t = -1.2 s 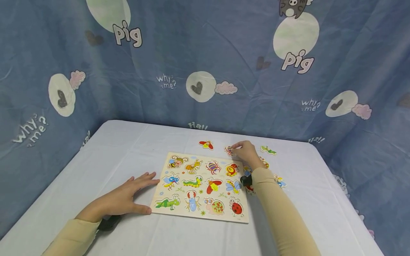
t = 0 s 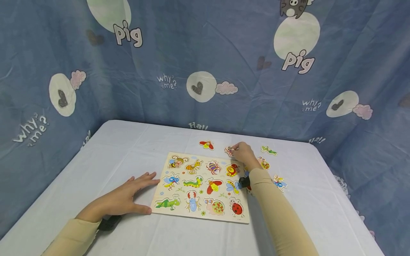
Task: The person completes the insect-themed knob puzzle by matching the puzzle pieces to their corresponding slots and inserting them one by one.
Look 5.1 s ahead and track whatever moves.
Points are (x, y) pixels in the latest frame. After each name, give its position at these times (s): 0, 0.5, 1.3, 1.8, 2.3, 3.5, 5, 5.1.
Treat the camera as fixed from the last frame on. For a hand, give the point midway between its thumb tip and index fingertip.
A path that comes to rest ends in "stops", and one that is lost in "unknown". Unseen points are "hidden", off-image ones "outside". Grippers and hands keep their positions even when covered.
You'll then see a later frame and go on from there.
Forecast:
spider puzzle piece: (230, 151) (230, 150) (228, 151) (225, 154) (219, 158) (213, 166) stops
right hand: (226, 150) (225, 149) (222, 150) (219, 152) (215, 157) (208, 167) stops

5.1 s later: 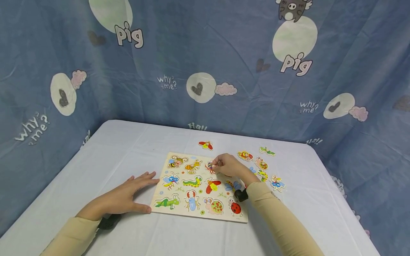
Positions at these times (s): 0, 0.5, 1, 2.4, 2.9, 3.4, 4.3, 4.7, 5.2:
right hand: (207, 168) (207, 168) (211, 163) (242, 156) (242, 157) (241, 158) (237, 155) stops

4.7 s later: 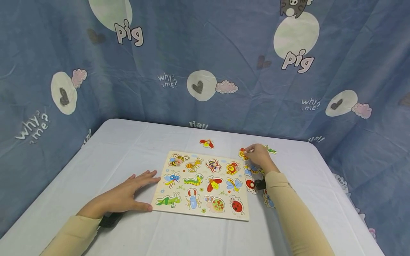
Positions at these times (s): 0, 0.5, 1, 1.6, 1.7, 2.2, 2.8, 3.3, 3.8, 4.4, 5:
red-headed yellow bug puzzle piece: (245, 154) (244, 154) (243, 154) (240, 158) (240, 158) (235, 164) (231, 167) stops
right hand: (239, 153) (239, 153) (238, 153) (236, 156) (235, 157) (231, 161) (228, 166) (227, 168) (227, 168) (228, 168) (233, 164)

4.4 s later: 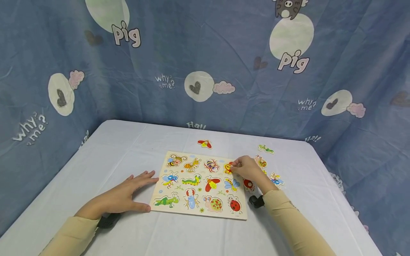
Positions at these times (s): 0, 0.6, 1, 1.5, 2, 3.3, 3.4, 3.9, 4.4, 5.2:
right hand: (225, 168) (231, 164) (248, 163) (263, 168) (269, 173) (269, 180) (270, 180) (274, 180) stops

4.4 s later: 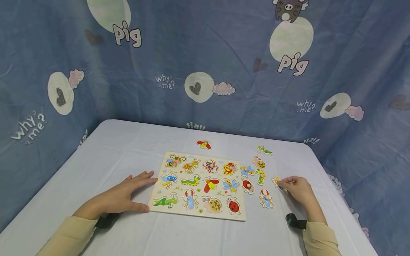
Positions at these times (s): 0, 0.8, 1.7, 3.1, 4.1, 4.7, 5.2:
blue mosquito puzzle piece: (279, 183) (278, 184) (276, 185) (259, 176) (223, 168) (206, 169) (194, 170)
right hand: (273, 183) (274, 184) (271, 185) (251, 175) (217, 169) (202, 170) (190, 172)

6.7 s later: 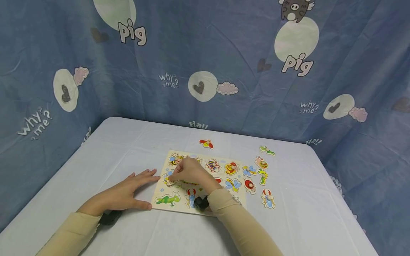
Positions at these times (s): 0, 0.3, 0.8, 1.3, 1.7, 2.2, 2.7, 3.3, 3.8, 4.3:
right hand: (166, 178) (165, 179) (164, 178) (164, 180) (165, 180) (166, 179) (173, 174) (190, 168) (215, 166) (239, 169)

